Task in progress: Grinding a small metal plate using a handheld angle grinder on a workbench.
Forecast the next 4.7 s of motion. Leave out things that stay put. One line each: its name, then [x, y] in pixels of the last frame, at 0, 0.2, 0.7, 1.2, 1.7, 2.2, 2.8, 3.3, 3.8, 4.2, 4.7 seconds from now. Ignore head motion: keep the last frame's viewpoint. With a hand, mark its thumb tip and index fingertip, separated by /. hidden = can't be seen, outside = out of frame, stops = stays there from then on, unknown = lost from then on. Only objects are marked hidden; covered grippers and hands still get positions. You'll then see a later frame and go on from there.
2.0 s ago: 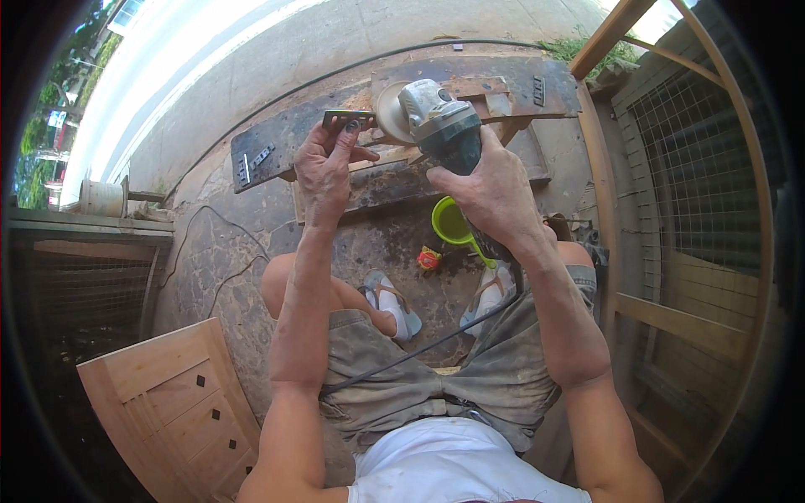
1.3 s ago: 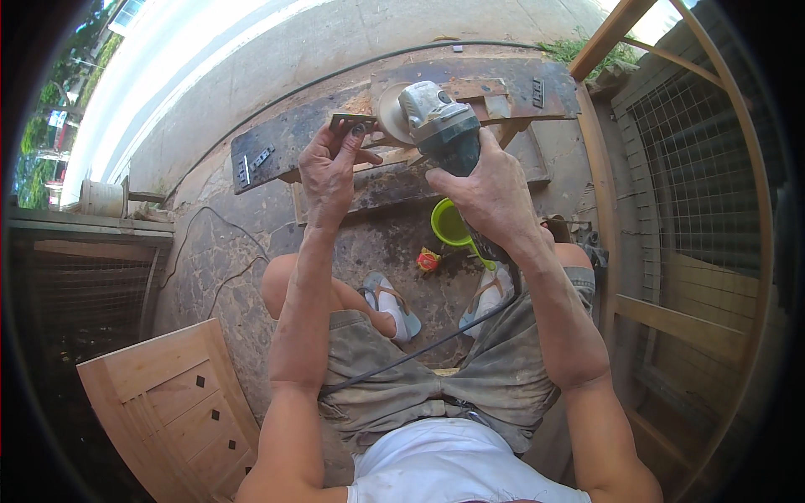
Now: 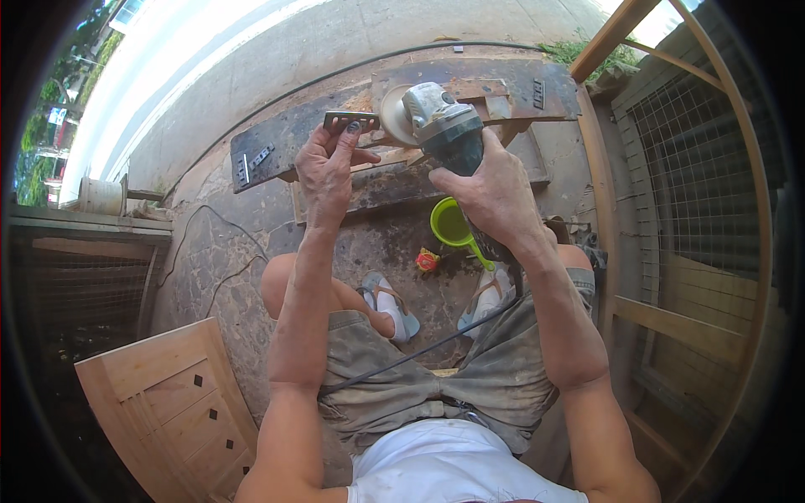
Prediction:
angle grinder: [452, 138] [453, 138] [452, 137] [449, 135] [446, 136] [445, 135] [447, 136] [445, 135] [450, 136] [455, 136] [503, 122]
small metal plate with holes: [352, 119] [353, 120] [358, 122] [364, 126] [366, 128] [365, 131] [367, 128] [365, 129] [363, 125] [359, 122] [342, 118]
left hand: [354, 126]/[355, 116] [354, 126]/[355, 115] [360, 127]/[362, 119] [375, 133]/[376, 120] [380, 134]/[383, 125] [386, 137]/[390, 126] [383, 136]/[388, 125] [385, 137]/[389, 125] [375, 132]/[379, 122] [363, 129]/[365, 120] [331, 128]/[340, 108]
right hand: [442, 172]/[471, 151] [443, 173]/[471, 151] [443, 172]/[471, 152] [440, 174]/[468, 150] [438, 176]/[465, 149] [437, 177]/[463, 149] [438, 177]/[465, 150] [436, 177]/[462, 149] [441, 176]/[465, 152] [447, 173]/[472, 154] [482, 146]/[499, 129]

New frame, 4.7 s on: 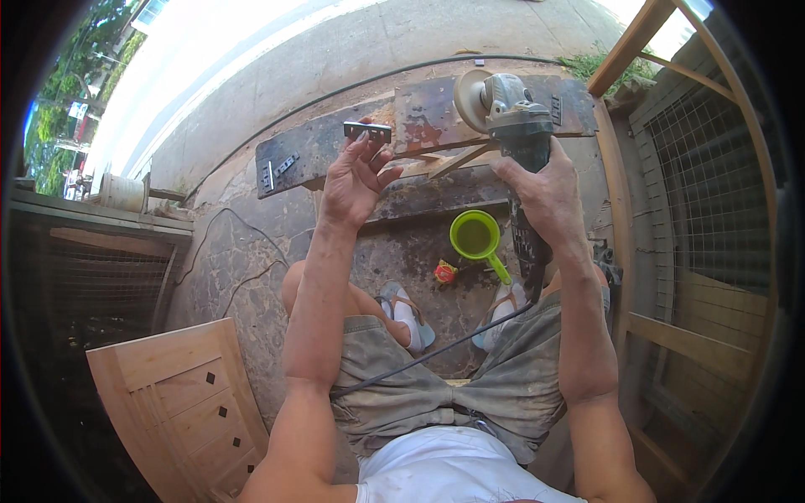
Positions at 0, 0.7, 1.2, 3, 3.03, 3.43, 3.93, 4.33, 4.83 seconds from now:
angle grinder: [521, 138] [577, 155] [520, 152] [459, 148] [458, 149] [454, 150] stops
small metal plate with holes: [367, 131] [470, 215] hidden [364, 142] [365, 142] [363, 142] [367, 144] stops
left hand: [356, 140]/[365, 121] [470, 226]/[466, 225] [475, 251]/[470, 249] [372, 145]/[376, 138] [372, 145]/[377, 138] [373, 146]/[377, 138] [379, 147]/[383, 138] [383, 149]/[387, 138] [386, 149]/[391, 137]
right hand: [500, 161]/[517, 145] [553, 158]/[562, 148] [509, 172]/[531, 159] [448, 184]/[476, 159] [448, 185]/[476, 160] [443, 187]/[472, 162] stops

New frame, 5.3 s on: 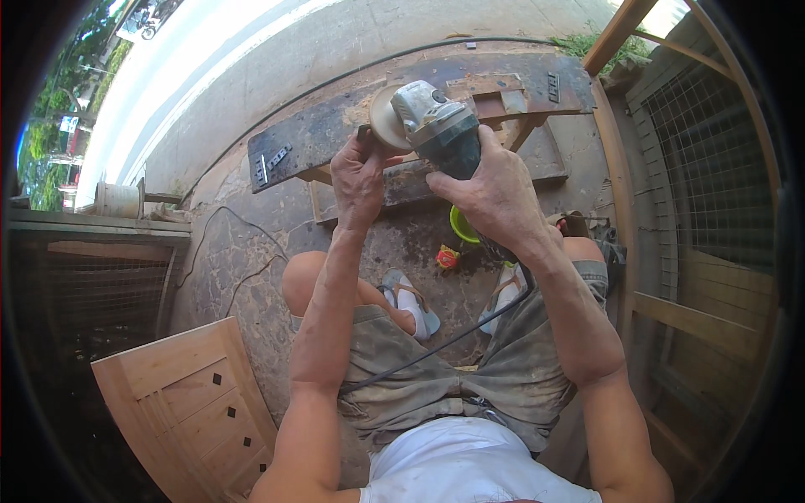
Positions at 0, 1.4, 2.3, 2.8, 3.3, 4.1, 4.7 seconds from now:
angle grinder: [447, 136] [444, 137] [458, 134] [479, 130] [462, 135] [460, 135] [453, 138]
right hand: [439, 177]/[466, 148] [437, 179]/[462, 148] [450, 173]/[475, 145] [466, 164]/[491, 143] [454, 172]/[479, 147] [452, 174]/[477, 147] [444, 177]/[469, 148]

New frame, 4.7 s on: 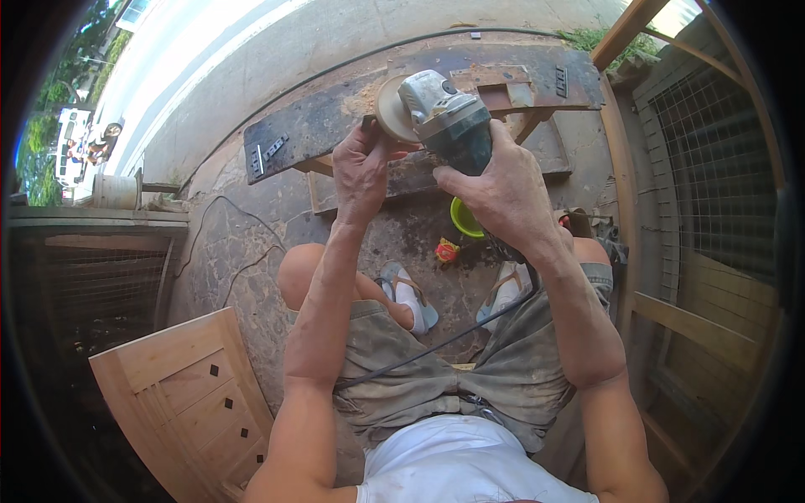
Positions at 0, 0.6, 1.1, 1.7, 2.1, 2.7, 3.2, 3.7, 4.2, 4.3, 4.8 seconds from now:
angle grinder: [455, 131] [452, 131] [457, 129] [512, 115] [540, 106] [582, 120] [558, 104] [516, 100] [478, 119] [471, 121] [463, 125]
small metal plate with holes: [370, 124] [370, 124] [370, 124] [363, 117] [377, 121] hidden hidden [336, 125] [353, 117] [355, 116] [362, 117]
left hand: [391, 127]/[396, 117] [394, 128]/[401, 119] [387, 126]/[395, 117] [362, 123]/[367, 102] [375, 128]/[387, 113] [474, 216]/[470, 216] [478, 219]/[476, 219] [349, 131]/[361, 124] [362, 118]/[368, 111] [363, 117]/[369, 111] [374, 120]/[378, 111]
right hand: [446, 172]/[473, 141] [443, 173]/[471, 142] [448, 172]/[474, 143] [492, 142]/[514, 123] [515, 129]/[531, 117] [556, 129]/[563, 118] [539, 121]/[547, 106] [494, 121]/[505, 104] [459, 155]/[486, 132] [457, 157]/[486, 133] [453, 164]/[480, 138]

